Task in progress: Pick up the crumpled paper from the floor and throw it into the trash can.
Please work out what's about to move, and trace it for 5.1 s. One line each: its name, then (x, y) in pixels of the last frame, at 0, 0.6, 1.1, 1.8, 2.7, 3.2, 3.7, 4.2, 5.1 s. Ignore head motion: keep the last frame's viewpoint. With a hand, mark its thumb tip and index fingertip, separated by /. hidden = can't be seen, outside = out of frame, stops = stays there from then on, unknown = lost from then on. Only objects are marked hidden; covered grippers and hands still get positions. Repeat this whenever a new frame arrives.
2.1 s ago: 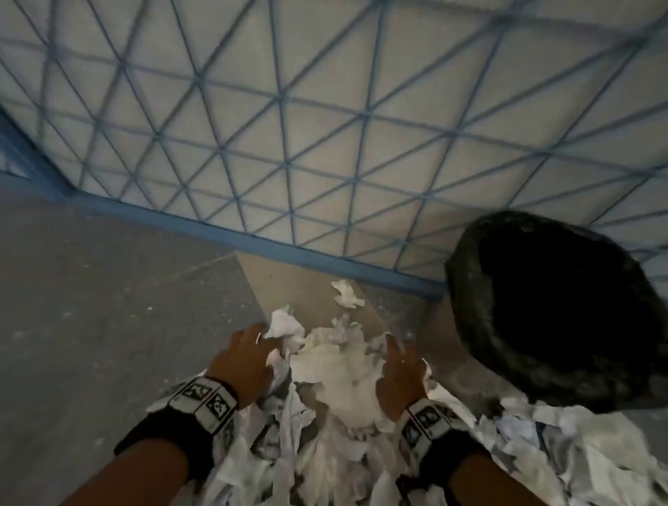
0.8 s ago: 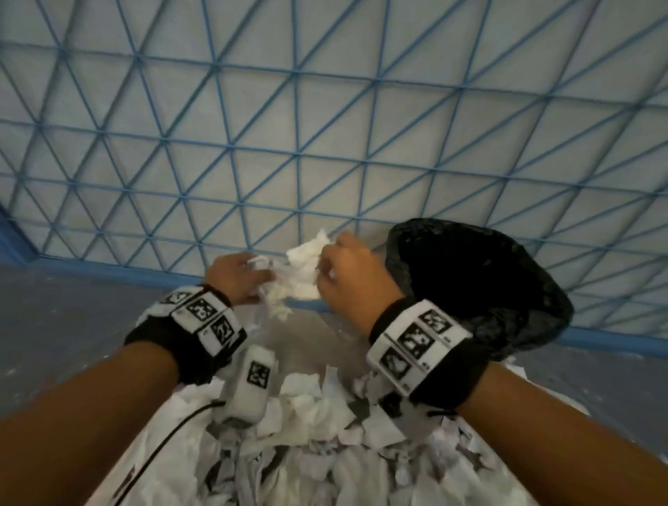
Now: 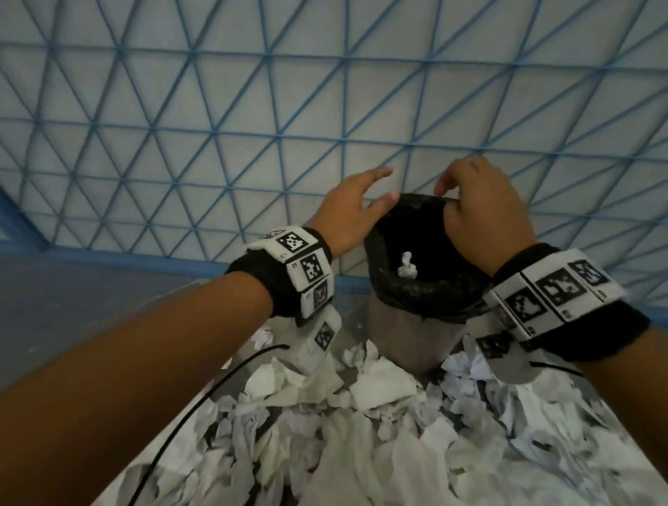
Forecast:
bunch of white paper scraps: (292, 381) (292, 381) (314, 386) (423, 192) hidden hidden hidden hidden hidden
crumpled white paper: hidden hidden hidden hidden hidden (288, 361) (382, 192) hidden hidden
crumpled white paper: hidden (358, 352) (358, 352) hidden (351, 356) (328, 362) (433, 192) hidden hidden
bunch of white paper scraps: hidden hidden (191, 372) (191, 372) (191, 372) hidden hidden hidden (197, 388)
left hand: (392, 194)/(388, 167) (258, 354)/(276, 324) (294, 422)/(298, 375) (386, 181)/(367, 166) (320, 419)/(343, 372) (298, 349)/(296, 339) (398, 198)/(385, 181) (320, 233)/(324, 212) (192, 383)/(183, 368)
right hand: (459, 197)/(444, 189) (285, 389)/(281, 362) (333, 370)/(326, 368) (463, 193)/(470, 168) (352, 375)/(338, 359) (335, 366)/(317, 340) (443, 195)/(439, 158) (383, 237)/(379, 198) (231, 361)/(234, 369)

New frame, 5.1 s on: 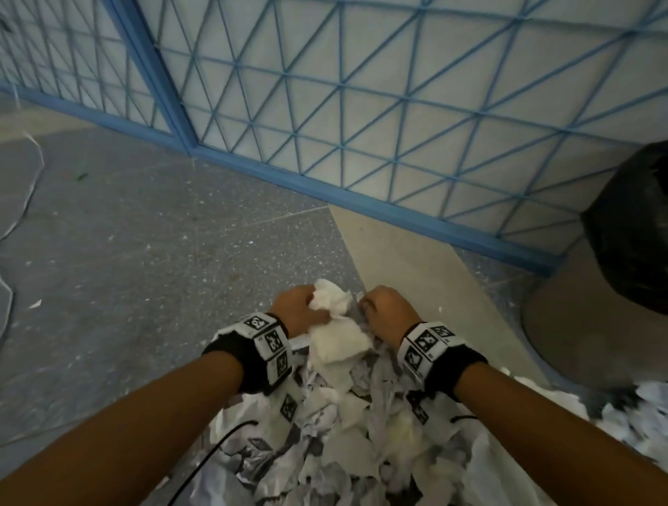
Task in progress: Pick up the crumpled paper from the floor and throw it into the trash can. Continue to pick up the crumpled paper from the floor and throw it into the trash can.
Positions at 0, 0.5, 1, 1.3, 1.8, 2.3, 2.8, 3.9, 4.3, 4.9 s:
bunch of white paper scraps: (334, 321) (352, 339) outside outside hidden hidden hidden hidden hidden hidden
crumpled white paper: hidden hidden hidden hidden hidden (441, 426) (454, 288) hidden hidden hidden
crumpled white paper: (542, 418) (542, 418) (542, 418) (513, 405) (480, 390) (457, 380) (613, 307) hidden hidden hidden
crumpled white paper: hidden hidden hidden hidden hidden hidden hidden hidden (344, 394) (502, 245)
crumpled white paper: hidden hidden hidden hidden hidden hidden hidden hidden (392, 409) (598, 282)
left hand: (327, 314)/(316, 295) (339, 336)/(330, 326) (626, 133)/(664, 107) outside (622, 234)/(589, 189) (426, 439)/(440, 398) (466, 279)/(470, 268) (479, 264)/(479, 229) (344, 436)/(356, 382) (529, 260)/(543, 246)
right hand: (365, 303)/(364, 311) (380, 349)/(379, 339) outside outside (636, 340)/(610, 332) (460, 427)/(440, 388) (610, 331)/(562, 306) (509, 378)/(478, 347) (401, 446)/(385, 416) (662, 273)/(634, 256)

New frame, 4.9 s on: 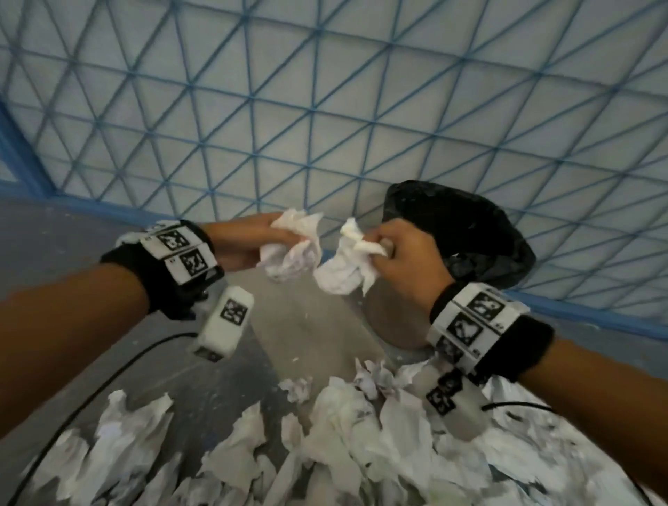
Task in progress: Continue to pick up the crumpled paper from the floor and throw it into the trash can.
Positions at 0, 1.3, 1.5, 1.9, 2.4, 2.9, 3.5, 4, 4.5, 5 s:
crumpled white paper: (127, 433) (130, 431) (146, 434) (205, 432) (352, 206) (442, 221) (417, 227) (417, 227) hidden hidden
crumpled white paper: (296, 389) (290, 383) (257, 384) (250, 437) (420, 232) (474, 238) hidden hidden hidden hidden
bunch of white paper scraps: hidden hidden hidden hidden (347, 423) (347, 423) (343, 408) (325, 392) (425, 226) (472, 231)
left hand: (309, 253)/(313, 243) (138, 453)/(113, 397) (140, 458)/(132, 415) (189, 453)/(194, 416) (348, 217)/(342, 190) (439, 230)/(432, 210) (317, 453)/(340, 410) (301, 385)/(293, 377) (380, 225)/(385, 223) (424, 240)/(411, 228)
right hand: (373, 250)/(362, 244) (298, 389)/(283, 373) (260, 378)/(250, 372) (256, 432)/(244, 421) (414, 227)/(407, 204) (454, 238)/(456, 208) (355, 394)/(345, 354) (361, 369)/(354, 350) (450, 219)/(458, 194) (475, 229)/(465, 227)

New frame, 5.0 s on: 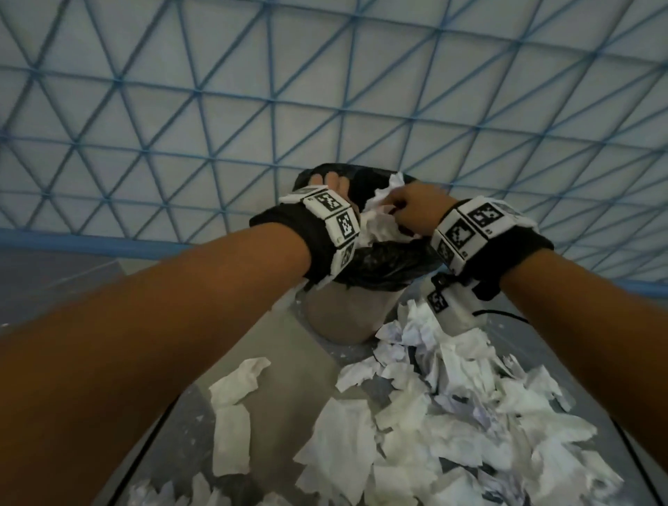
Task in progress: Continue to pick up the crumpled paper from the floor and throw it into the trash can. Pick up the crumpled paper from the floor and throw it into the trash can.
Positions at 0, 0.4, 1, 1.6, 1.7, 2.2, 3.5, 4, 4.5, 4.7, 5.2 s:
bunch of white paper scraps: (381, 214) (341, 238) (341, 238) (341, 238) (341, 238) (341, 238) hidden hidden hidden hidden hidden
crumpled white paper: hidden outside outside (166, 483) (168, 472) (172, 446) hidden hidden hidden hidden hidden
crumpled white paper wad: (235, 407) (235, 407) (234, 432) outside outside (256, 396) (337, 223) (337, 223) hidden hidden hidden
small crumpled paper wad: hidden hidden hidden hidden hidden (187, 368) hidden hidden (62, 451) outside outside
small crumpled paper ball: hidden hidden hidden hidden hidden hidden (179, 500) (179, 500) (152, 466) (168, 497) (155, 499)
left hand: (344, 228)/(331, 215) (321, 202)/(340, 184) outside/(193, 488) (189, 468)/(189, 440) (190, 474)/(195, 436) (192, 454)/(188, 419) (283, 208)/(303, 195) (196, 386)/(215, 364) (73, 463)/(87, 428) outside/(94, 505) outside
right hand: (393, 211)/(385, 209) (353, 209)/(351, 208) (240, 437)/(225, 414) outside/(225, 484) outside/(231, 505) (270, 396)/(269, 395) (359, 197)/(349, 189) (214, 431)/(199, 420) (164, 497)/(153, 482) outside/(176, 496) outside/(128, 494)

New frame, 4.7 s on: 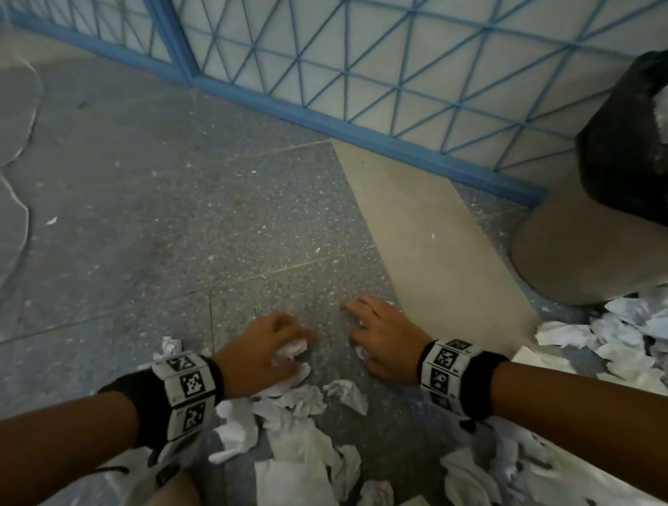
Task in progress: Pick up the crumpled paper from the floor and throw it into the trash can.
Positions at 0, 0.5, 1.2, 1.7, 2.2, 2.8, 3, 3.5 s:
small crumpled paper wad: (292, 349) (302, 359) (412, 230) outside hidden hidden hidden hidden
small crumpled paper ball: (361, 352) (362, 349) (482, 273) outside hidden hidden hidden hidden
white paper sheet with scraps: (295, 464) (295, 464) (295, 464) (295, 464) (295, 464) (275, 481) (292, 454) (310, 444)
small crumpled paper wad: hidden (188, 365) (188, 365) (188, 365) (188, 365) (211, 387) (223, 373) hidden
left hand: (312, 368)/(319, 329) (306, 363)/(315, 336) (413, 244)/(415, 228) outside (388, 193)/(404, 172) (227, 413)/(224, 358) (228, 383)/(229, 365) (302, 496)/(298, 431)
right hand: (373, 364)/(369, 354) (352, 356)/(346, 334) (470, 274)/(449, 268) outside (605, 104)/(578, 108) (282, 490)/(234, 446) (281, 420)/(288, 423) (346, 488)/(329, 458)

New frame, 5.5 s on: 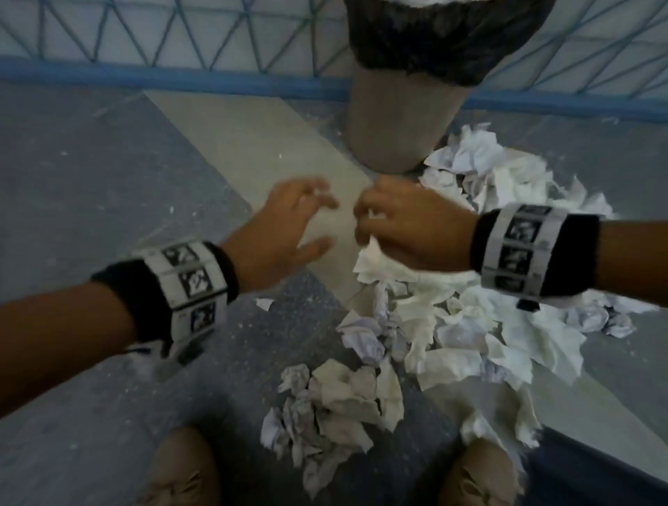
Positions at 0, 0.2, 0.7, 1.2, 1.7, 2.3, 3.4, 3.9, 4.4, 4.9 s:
bunch of white paper scraps: (339, 402) (339, 402) (345, 361) (330, 335) (339, 312) outside outside hidden hidden hidden
small crumpled paper ball: hidden hidden (284, 427) (284, 427) (284, 427) (284, 427) (284, 427) (294, 414) (343, 256) (348, 249)
crumpled paper scrap: (324, 469) (324, 469) (324, 469) (324, 469) (324, 469) (324, 469) (324, 469) (314, 462) (308, 398) (395, 215)
left hand: (350, 244)/(327, 212) (300, 443)/(305, 385) (312, 403)/(328, 376) (294, 364)/(311, 324) (311, 334)/(323, 315) outside (290, 224)/(301, 212) (298, 418)/(316, 398) (357, 300)/(364, 277) (343, 257)/(352, 232)
right hand: (377, 224)/(362, 233) (391, 403)/(350, 392) (367, 361)/(333, 363) (375, 335)/(358, 336) (378, 303)/(360, 309) outside (326, 236)/(331, 234) (351, 441)/(335, 440) (338, 405)/(328, 399) (401, 226)/(390, 222)

